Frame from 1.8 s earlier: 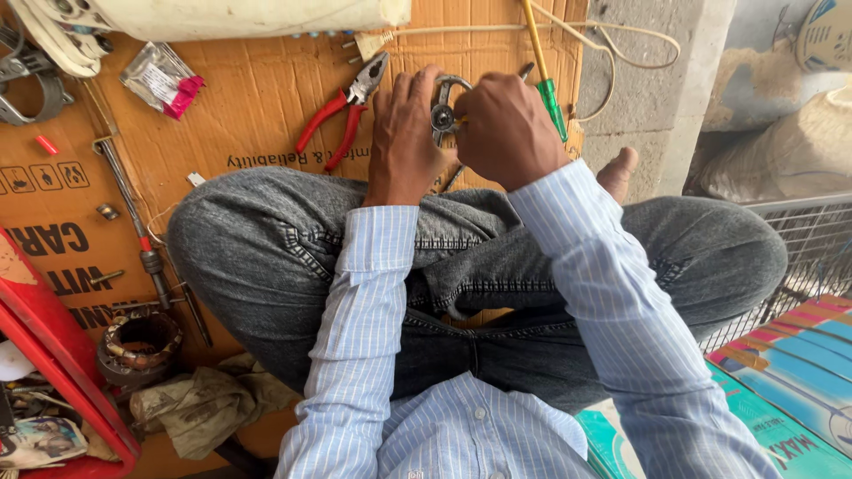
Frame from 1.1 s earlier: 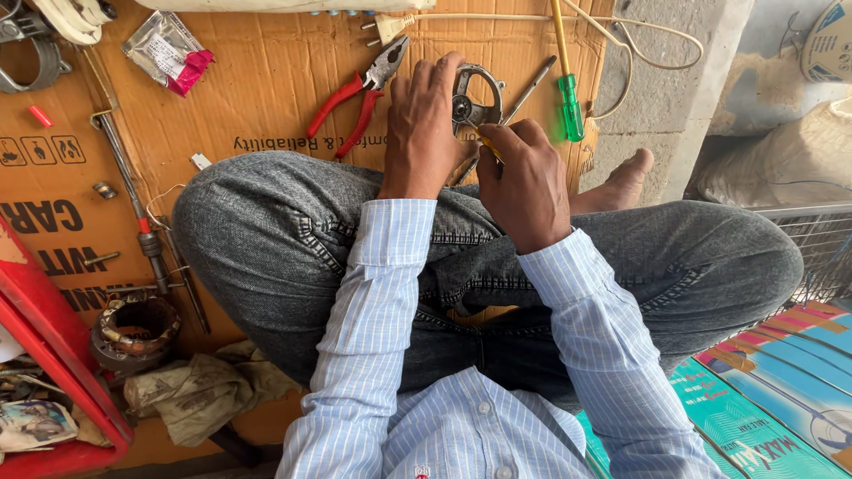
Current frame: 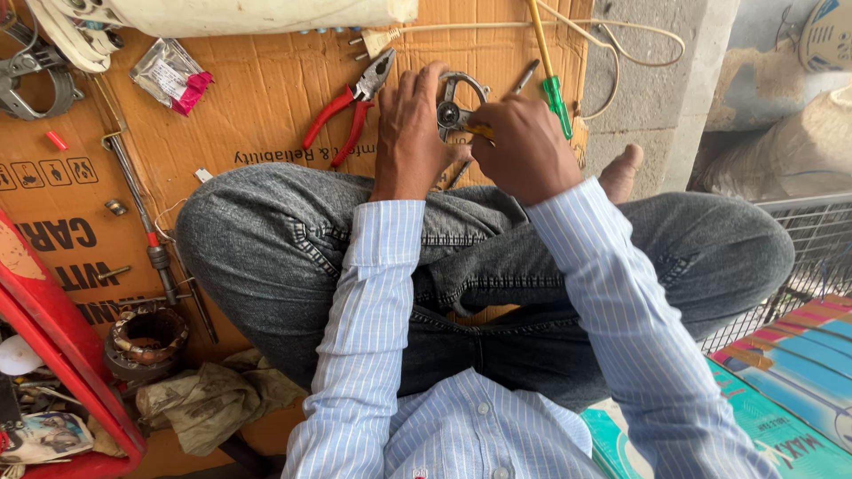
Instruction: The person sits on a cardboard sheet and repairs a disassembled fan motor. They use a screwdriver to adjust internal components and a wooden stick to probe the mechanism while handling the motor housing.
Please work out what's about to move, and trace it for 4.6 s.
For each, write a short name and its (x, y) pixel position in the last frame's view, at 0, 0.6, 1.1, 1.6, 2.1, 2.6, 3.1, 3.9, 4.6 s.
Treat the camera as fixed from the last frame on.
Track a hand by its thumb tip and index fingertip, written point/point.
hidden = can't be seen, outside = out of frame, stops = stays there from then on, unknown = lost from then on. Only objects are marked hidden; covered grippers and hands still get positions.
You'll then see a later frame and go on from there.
small yellow-handled screwdriver: (482, 132) (485, 136) (480, 148) (484, 149) (483, 150) (483, 150) (479, 149) (484, 146) (488, 143)
left hand: (464, 150)/(440, 64) (471, 150)/(440, 74) (465, 148)/(441, 69) (465, 141)/(442, 68) (465, 138)/(443, 68) (467, 136)/(443, 69) (463, 140)/(439, 72) (437, 130)/(437, 80) (461, 135)/(436, 69)
right hand: (477, 133)/(473, 124) (473, 142)/(478, 123) (470, 146)/(474, 128) (469, 146)/(472, 129) (469, 146)/(472, 128) (468, 145)/(471, 131) (465, 145)/(469, 131) (450, 141)/(458, 137) (468, 137)/(468, 126)

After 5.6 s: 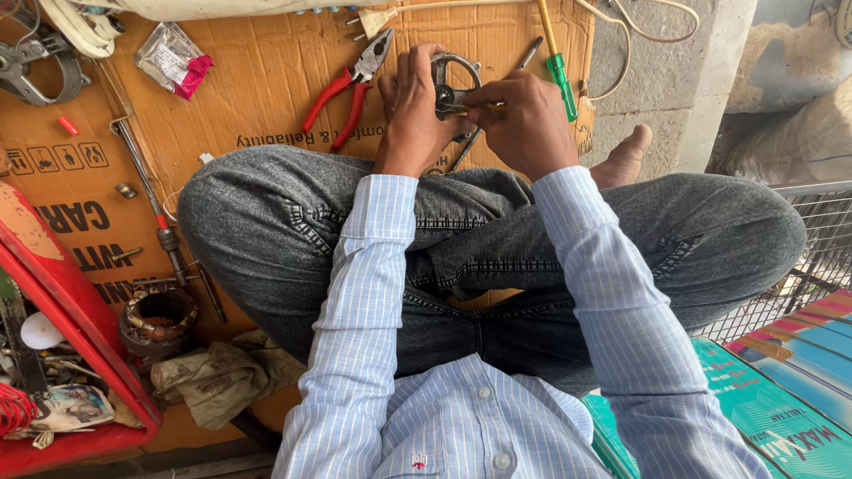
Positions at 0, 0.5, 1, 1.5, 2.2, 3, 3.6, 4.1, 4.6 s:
small yellow-handled screwdriver: (495, 106) (469, 82) (496, 71) (475, 98) (478, 97) (481, 96) (469, 101) (497, 91) (503, 130)
left hand: (475, 127)/(437, 48) (473, 129)/(438, 50) (475, 127)/(438, 51) (472, 127)/(434, 50) (461, 113)/(441, 47) (474, 124)/(440, 45) (470, 125)/(435, 47) (481, 114)/(431, 53) (479, 132)/(404, 44)
right hand: (472, 115)/(469, 97) (476, 89)/(467, 83) (481, 92)/(475, 82) (477, 104)/(477, 96) (471, 119)/(465, 113) (481, 106)/(478, 95) (487, 95)/(469, 92) (493, 102)/(500, 87) (486, 129)/(491, 109)

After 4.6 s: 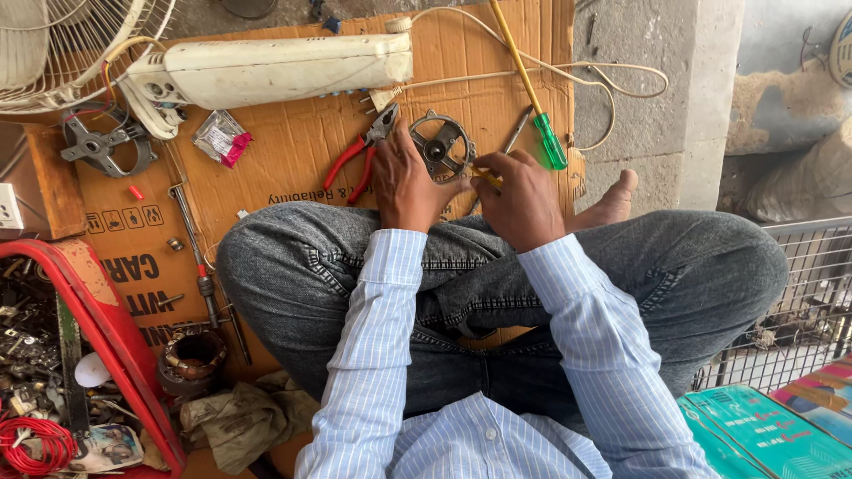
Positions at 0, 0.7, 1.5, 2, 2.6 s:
small yellow-handled screwdriver: (490, 178) (474, 183) stops
left hand: (472, 180)/(402, 110) (459, 178)/(426, 100) stops
right hand: (475, 178)/(479, 161) (465, 183)/(460, 167) (456, 180)/(454, 166) stops

